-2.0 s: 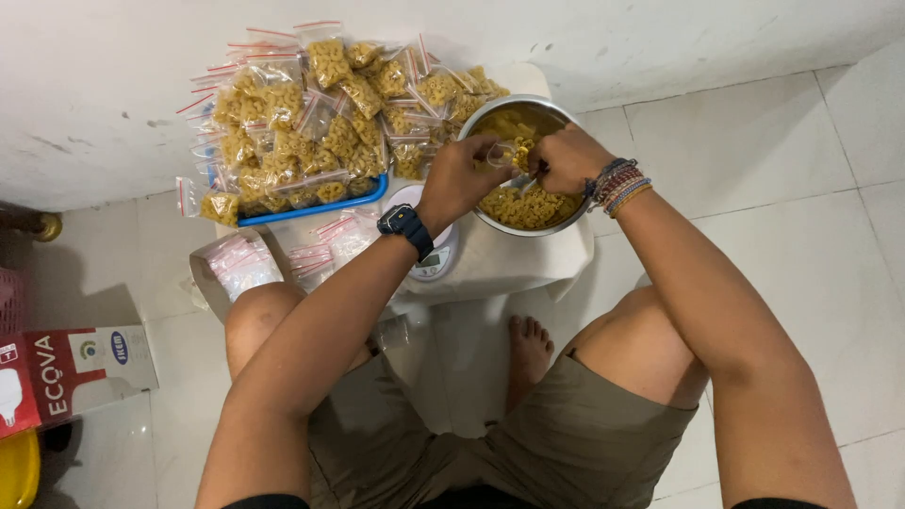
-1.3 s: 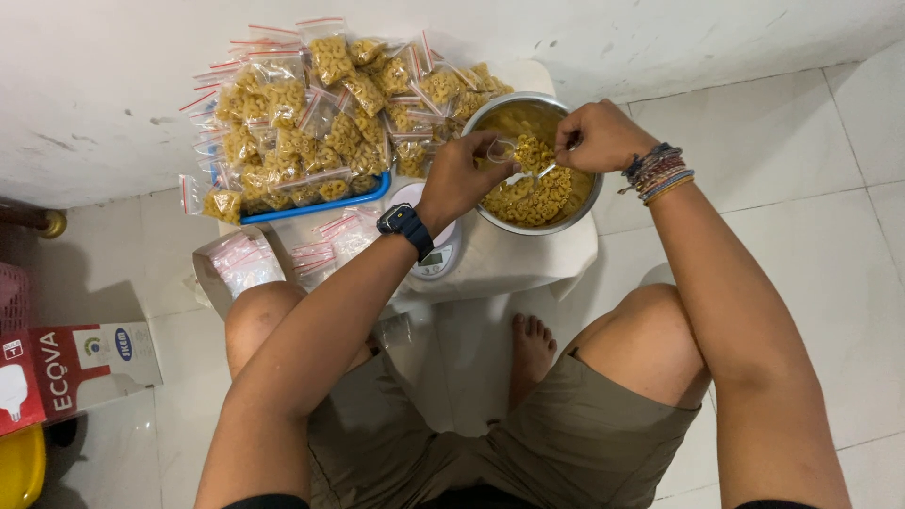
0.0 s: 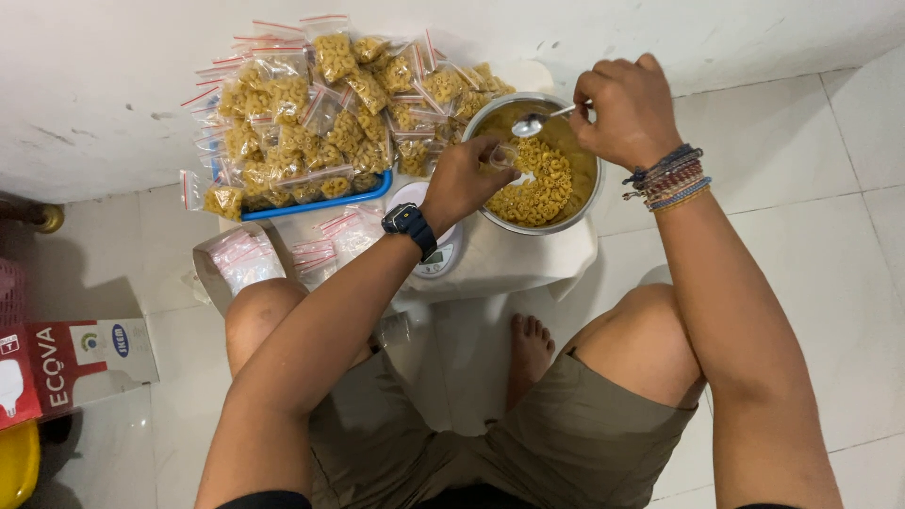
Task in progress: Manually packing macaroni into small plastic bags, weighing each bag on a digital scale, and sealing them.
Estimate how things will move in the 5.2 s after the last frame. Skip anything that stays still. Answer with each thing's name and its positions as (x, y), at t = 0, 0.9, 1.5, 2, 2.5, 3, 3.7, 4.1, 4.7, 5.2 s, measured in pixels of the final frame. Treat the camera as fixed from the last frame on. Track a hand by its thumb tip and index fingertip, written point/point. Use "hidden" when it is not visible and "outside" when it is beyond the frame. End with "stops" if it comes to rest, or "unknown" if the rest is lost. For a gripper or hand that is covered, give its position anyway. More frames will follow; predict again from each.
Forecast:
metal spoon: (544, 120) (529, 178) (557, 155) (531, 137) (546, 143) (523, 179) (560, 147) (554, 133) (545, 130) (529, 121)
left hand: (513, 177)/(505, 143) (514, 164)/(494, 136) (511, 172)/(493, 135) (511, 180)/(503, 140) (510, 177)/(501, 145) (511, 171)/(494, 142) (517, 165)/(499, 125) (522, 174)/(512, 138) (522, 177)/(513, 120) (519, 165)/(511, 131)
right hand: (585, 103)/(586, 109) (539, 169)/(553, 169) (589, 143)/(591, 143) (562, 128)/(563, 126) (587, 132)/(580, 131) (533, 176)/(540, 174) (598, 135)/(596, 133) (593, 127)/(594, 122) (576, 124)/(580, 125) (572, 102)/(569, 106)

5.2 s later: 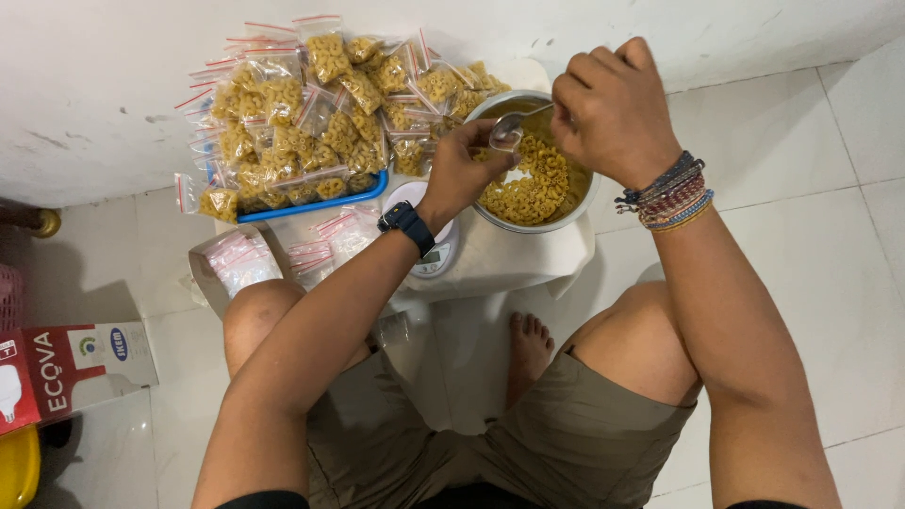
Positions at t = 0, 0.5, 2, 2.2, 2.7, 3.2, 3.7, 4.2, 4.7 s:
metal spoon: (523, 117) (544, 149) (563, 129) (555, 128) (540, 100) (537, 151) (527, 180) (563, 141) (553, 123)
small zip bag of macaroni: (502, 144) (498, 137) (504, 149) (505, 152) (500, 144) (490, 125) (494, 129) (498, 137) (506, 149)
left hand: (514, 162)/(507, 128) (509, 154)/(504, 112) (512, 170)/(505, 124) (512, 173)/(505, 126) (510, 160)/(505, 115) (496, 139)/(494, 101) (503, 146)/(499, 105) (508, 157)/(501, 112) (510, 168)/(507, 121)
right hand: (566, 98)/(564, 102) (582, 147)/(579, 131) (603, 118)/(605, 118) (588, 120)/(589, 116) (591, 87)/(593, 92) (579, 143)/(574, 137) (545, 178)/(544, 169) (604, 133)/(600, 129) (589, 116)/(588, 119)

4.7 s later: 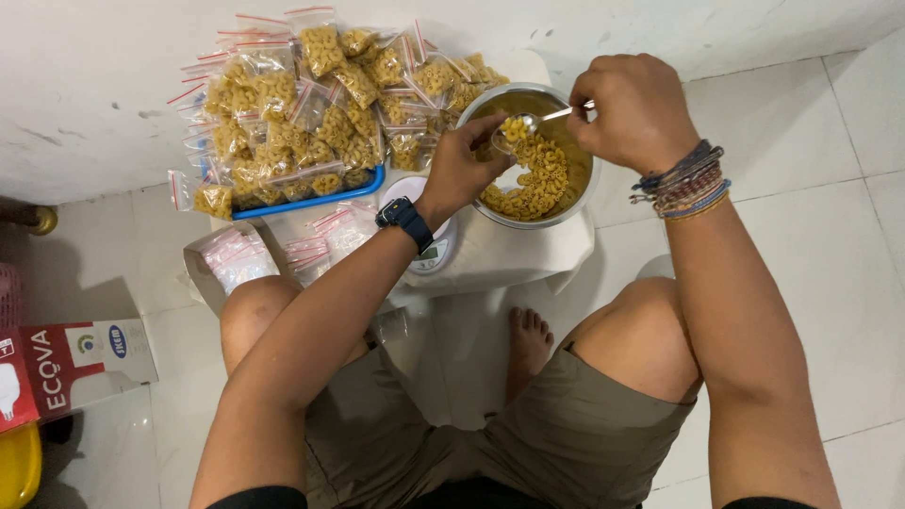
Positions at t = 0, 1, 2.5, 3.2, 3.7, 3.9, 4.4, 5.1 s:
metal spoon: (547, 117) (518, 170) (508, 188) stops
small zip bag of macaroni: (502, 144) (496, 135) (509, 122) (477, 144) (415, 201) (411, 204) (412, 211) (417, 214)
left hand: (507, 164)/(503, 116) (511, 151)/(499, 107) (513, 157)/(507, 122) (473, 90)/(480, 87) (447, 79)/(458, 78) (449, 83)/(458, 75) (470, 105)/(473, 100) (490, 148)/(490, 128)
right hand: (586, 110)/(585, 113) (559, 161)/(561, 161) (536, 115)/(532, 114) (506, 120)/(498, 116) (440, 165)/(433, 171) (436, 170)/(428, 176) (436, 176)/(436, 183) (461, 172)/(457, 163)

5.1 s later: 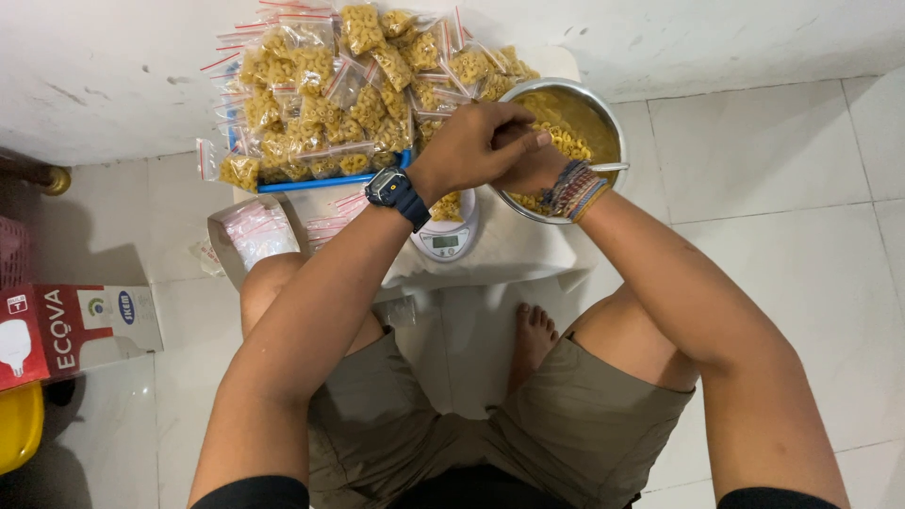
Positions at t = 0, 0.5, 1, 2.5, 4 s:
small zip bag of macaroni: (447, 205) (447, 205) (447, 205) (447, 205) (479, 162)
left hand: (532, 141)/(531, 121) (524, 141)/(529, 100) (511, 161)/(509, 132) (484, 118)/(485, 117) (485, 155)/(492, 139)
right hand: (489, 166)/(486, 157) (545, 132)/(524, 106) (565, 127)/(550, 107) (565, 129)/(551, 111) (525, 163)/(516, 135)

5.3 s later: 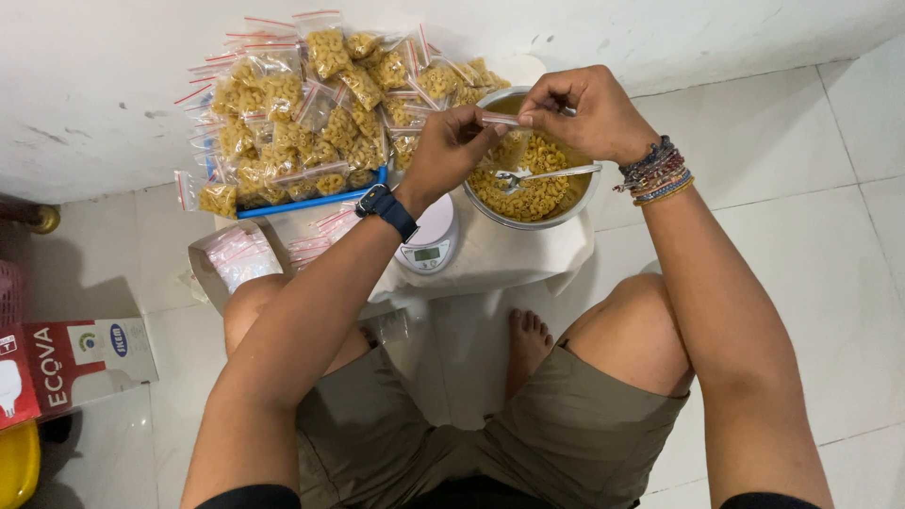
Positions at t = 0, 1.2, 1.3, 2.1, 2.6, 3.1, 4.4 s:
small zip bag of macaroni: (505, 143) (502, 159) (503, 160) (499, 162) (503, 165) (503, 170) (501, 173)
left hand: (504, 131)/(502, 137) (517, 142)/(528, 149) (518, 143)/(531, 149) (517, 152)/(523, 167) (514, 162)/(525, 174) (517, 166)/(523, 179) (510, 168)/(517, 171)
right hand: (525, 123)/(524, 121) (527, 139)/(526, 124) (524, 146)/(528, 133) (521, 146)/(522, 141) (518, 148)/(518, 146) (514, 151)/(513, 149) (505, 154)/(501, 150)

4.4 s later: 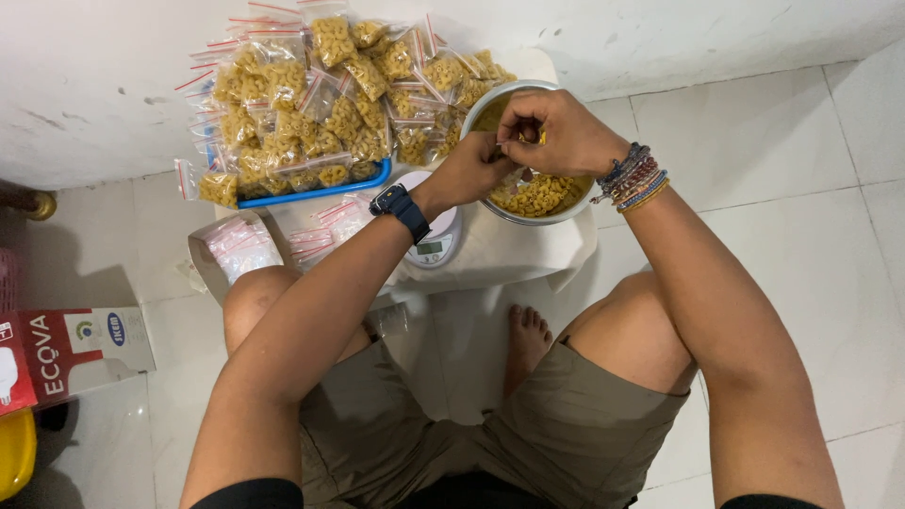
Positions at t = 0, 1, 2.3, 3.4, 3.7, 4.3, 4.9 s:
small zip bag of macaroni: (508, 168) (507, 149) (431, 57) hidden hidden hidden hidden
left hand: (516, 164)/(524, 167) (521, 148)/(525, 160) (421, 68)/(416, 60) (395, 167)/(411, 154) (378, 185)/(376, 183) (379, 180)/(376, 181) (401, 167)/(407, 161)
right hand: (512, 149)/(508, 145) (509, 128)/(545, 141) (525, 127)/(560, 135) (535, 128)/(555, 133) (535, 128)/(555, 133) (529, 133)/(550, 138) (505, 156)/(509, 150)

